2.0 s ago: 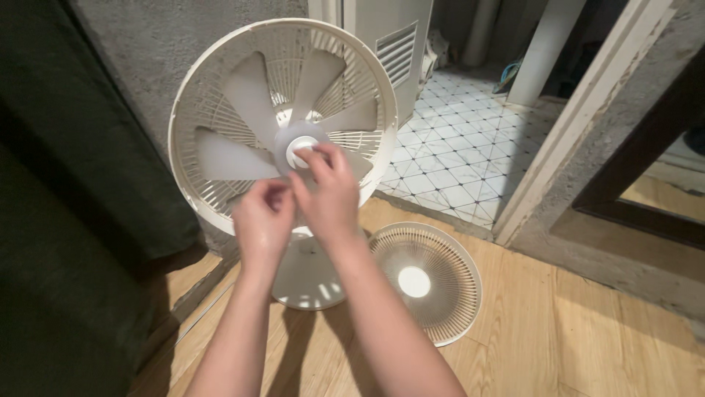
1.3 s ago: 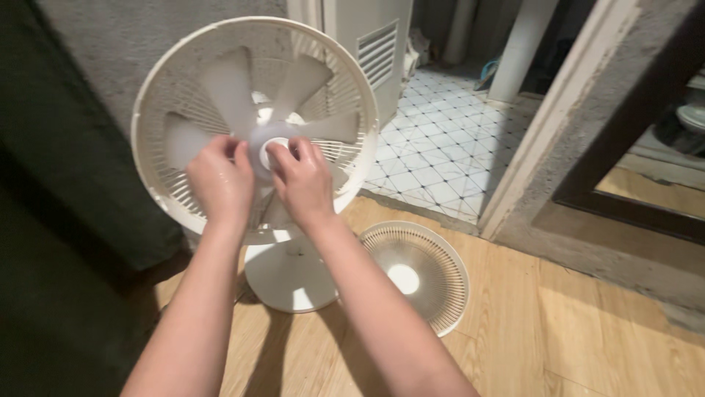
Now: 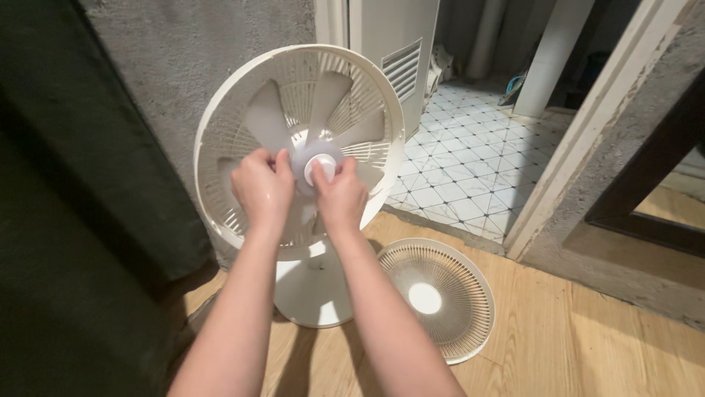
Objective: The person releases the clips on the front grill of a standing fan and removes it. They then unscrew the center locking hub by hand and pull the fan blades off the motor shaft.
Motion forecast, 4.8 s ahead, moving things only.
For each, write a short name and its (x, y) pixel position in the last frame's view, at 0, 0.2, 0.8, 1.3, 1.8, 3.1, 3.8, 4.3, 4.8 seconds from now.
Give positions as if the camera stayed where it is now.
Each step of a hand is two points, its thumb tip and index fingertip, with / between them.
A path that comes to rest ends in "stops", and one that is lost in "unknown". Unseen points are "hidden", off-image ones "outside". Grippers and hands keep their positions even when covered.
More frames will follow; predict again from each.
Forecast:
white round locking cap: (321, 169) (317, 172) (316, 173) (318, 174) hidden outside outside (429, 300) (460, 309)
translucent fan blade assembly: (316, 165) (313, 169) (312, 169) (314, 170) (317, 168) (333, 176) stops
white standing fan with rear guard: (300, 152) (297, 153) (312, 169) stops
left hand: (285, 152)/(280, 167) (279, 155)/(277, 169) (278, 154)/(275, 168) (279, 156)/(277, 172) (284, 155)/(278, 169) outside outside (395, 292)/(380, 284) (330, 297)/(321, 298)
right hand: (311, 164)/(334, 169) (328, 163)/(321, 201) (310, 182)/(325, 163) (303, 181)/(339, 188) (330, 200)/(341, 180) outside outside (416, 313)/(426, 285) (365, 200)/(377, 190)

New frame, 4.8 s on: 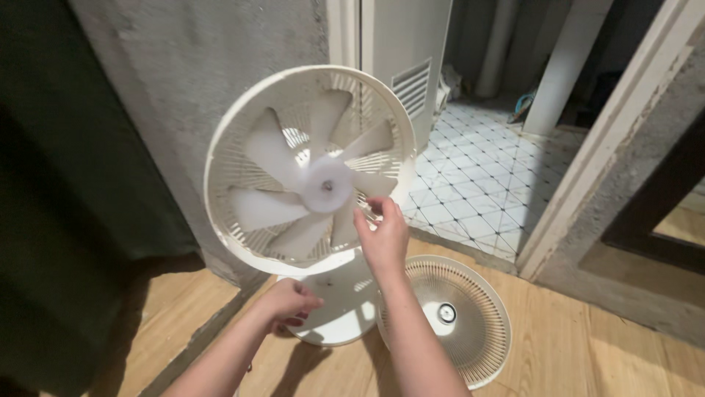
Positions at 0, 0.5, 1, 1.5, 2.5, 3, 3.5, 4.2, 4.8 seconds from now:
left hand: (323, 304)/(315, 305) (265, 203)/(248, 193) (207, 201)/(200, 177) (215, 190)/(183, 167) (285, 186)/(281, 194) (284, 177)/(282, 184) (314, 190)/(270, 168) (310, 206)/(277, 200) (320, 202)/(277, 194)
right hand: (356, 210)/(369, 201) (299, 207)/(336, 156) (301, 215)/(318, 165) (305, 215)/(329, 162) (322, 200)/(338, 202) (324, 198)/(341, 211) (318, 193)/(357, 183) (314, 202)/(349, 188) (318, 197)/(352, 189)

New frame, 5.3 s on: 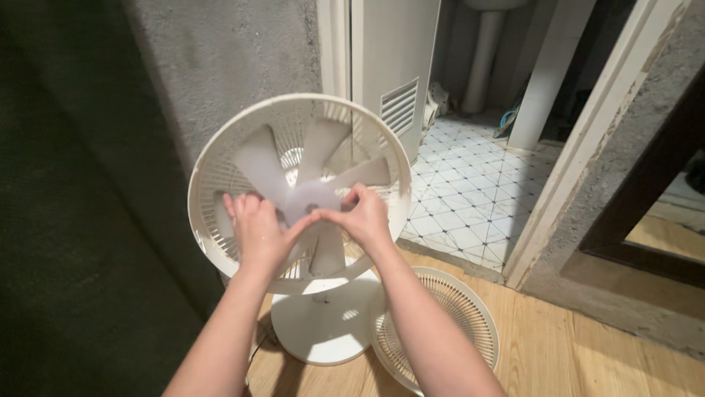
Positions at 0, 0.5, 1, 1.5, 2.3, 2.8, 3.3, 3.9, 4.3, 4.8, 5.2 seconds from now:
translucent fan blade assembly: (312, 206) (316, 205) (319, 196) (316, 201) (316, 202) (312, 209) (312, 211) (321, 217) (322, 215) (322, 216) (329, 215)
white standing fan with rear guard: (300, 194) (307, 193) (308, 189) (309, 199) (309, 202) (312, 207) (308, 207) (308, 206) (310, 203) (313, 205) (320, 203)
left hand: (318, 217)/(270, 208) (279, 236)/(269, 201) (260, 140)/(222, 97) (275, 152)/(261, 118) (297, 131)/(279, 121) (292, 127)/(276, 127) (291, 133)/(271, 129) (285, 151)/(271, 133) (283, 145)/(268, 133) (283, 146)/(265, 134) (241, 166)/(181, 148)
right hand: (316, 216)/(351, 208) (296, 230)/(327, 172) (283, 186)/(344, 181) (287, 203)/(347, 168) (288, 221)/(300, 181) (292, 238)/(288, 199) (293, 239)/(285, 193) (320, 230)/(342, 226) (318, 235)/(334, 225) (320, 236)/(336, 229) (326, 232)/(358, 216)

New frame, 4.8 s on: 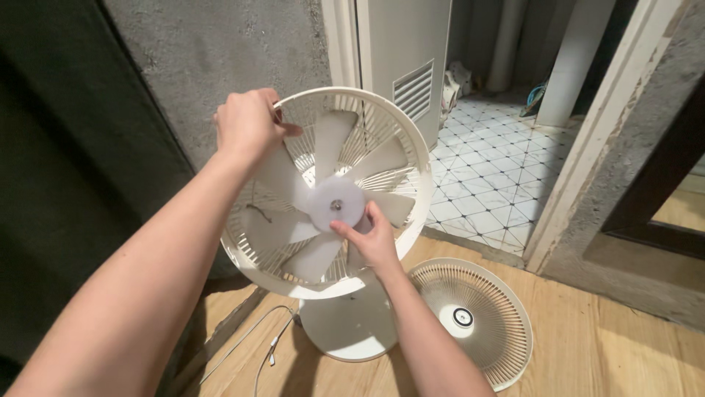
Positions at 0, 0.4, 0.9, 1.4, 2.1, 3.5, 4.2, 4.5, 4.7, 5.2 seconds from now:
white standing fan with rear guard: (326, 192) (334, 190) (332, 187) (336, 185) (335, 184) (334, 191) (334, 197) stops
left hand: (296, 131)/(278, 119) (250, 152)/(191, 134) (290, 261)/(234, 243) (286, 260)/(278, 249) (274, 257)/(284, 253) (250, 252)/(207, 221) (347, 126)/(331, 93) (357, 116)/(333, 108) (351, 110)/(334, 106) (334, 108)/(333, 102)
right hand: (333, 224)/(350, 217) (340, 219)/(373, 204) (305, 249)/(334, 173) (348, 216)/(393, 198) (355, 210)/(327, 206) (350, 222)/(360, 253) (314, 226)/(354, 172) (320, 232)/(354, 179) (319, 234)/(351, 184) (327, 227)/(353, 150)

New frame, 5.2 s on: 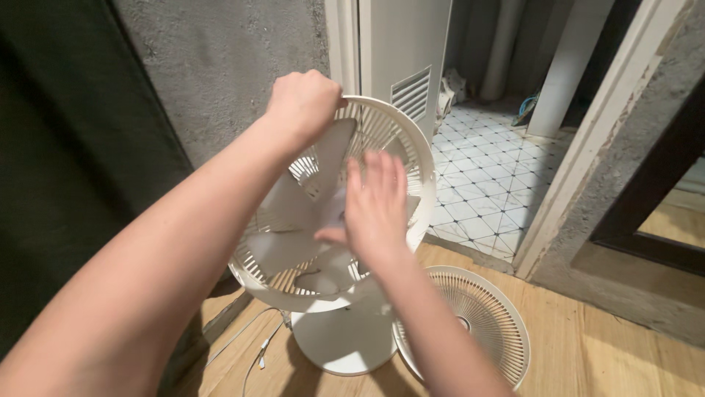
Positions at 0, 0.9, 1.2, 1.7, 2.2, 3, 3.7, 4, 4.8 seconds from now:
translucent fan blade assembly: (342, 215) (353, 205) (351, 210) (352, 213) (356, 212) (355, 212) (353, 208) (347, 214) (350, 214)
white standing fan with rear guard: (332, 203) (341, 197) (348, 191) (354, 193) (357, 197) (352, 195) stops
left hand: (334, 110)/(333, 104) (343, 99)/(338, 102) (336, 102)/(336, 101) (345, 96)/(336, 95) (358, 109)/(344, 103) (349, 128)/(342, 110) stops
right hand: (325, 231)/(354, 154) (353, 221)/(378, 189) (360, 227)/(379, 212) (364, 229)/(384, 215) (361, 222)/(385, 186) (338, 177)/(388, 158) (338, 177)/(386, 156) (336, 187)/(382, 164) (346, 176)/(392, 166)

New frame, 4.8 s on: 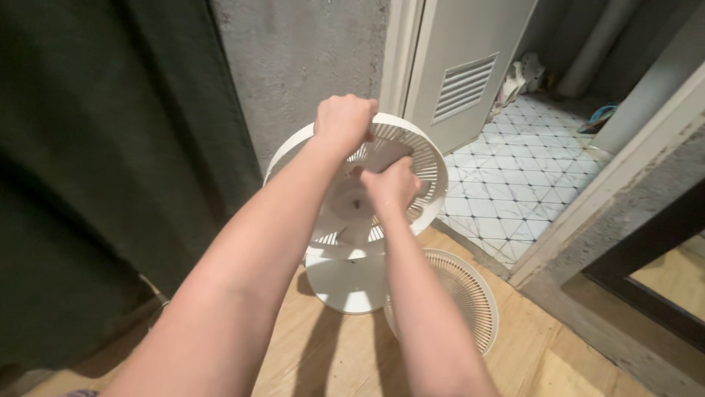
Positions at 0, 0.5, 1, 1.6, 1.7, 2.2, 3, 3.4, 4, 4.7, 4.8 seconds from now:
left hand: (369, 135)/(367, 123) (372, 135)/(374, 119) (367, 140)/(367, 121) (382, 129)/(367, 117) (381, 125)/(366, 115) (379, 120)/(363, 115) (376, 134)/(362, 120) (372, 147)/(357, 133) (378, 134)/(365, 118) (375, 131)/(366, 117) (373, 125)/(368, 118)
right hand: (358, 170)/(400, 170) (345, 181)/(381, 166) (349, 179)/(381, 163) (374, 222)/(383, 214) (372, 219)/(377, 212) (368, 213)/(366, 221) (369, 213)/(385, 201) (360, 222)/(381, 205) (361, 223)/(379, 222) (379, 180)/(417, 192) (378, 179)/(411, 186)

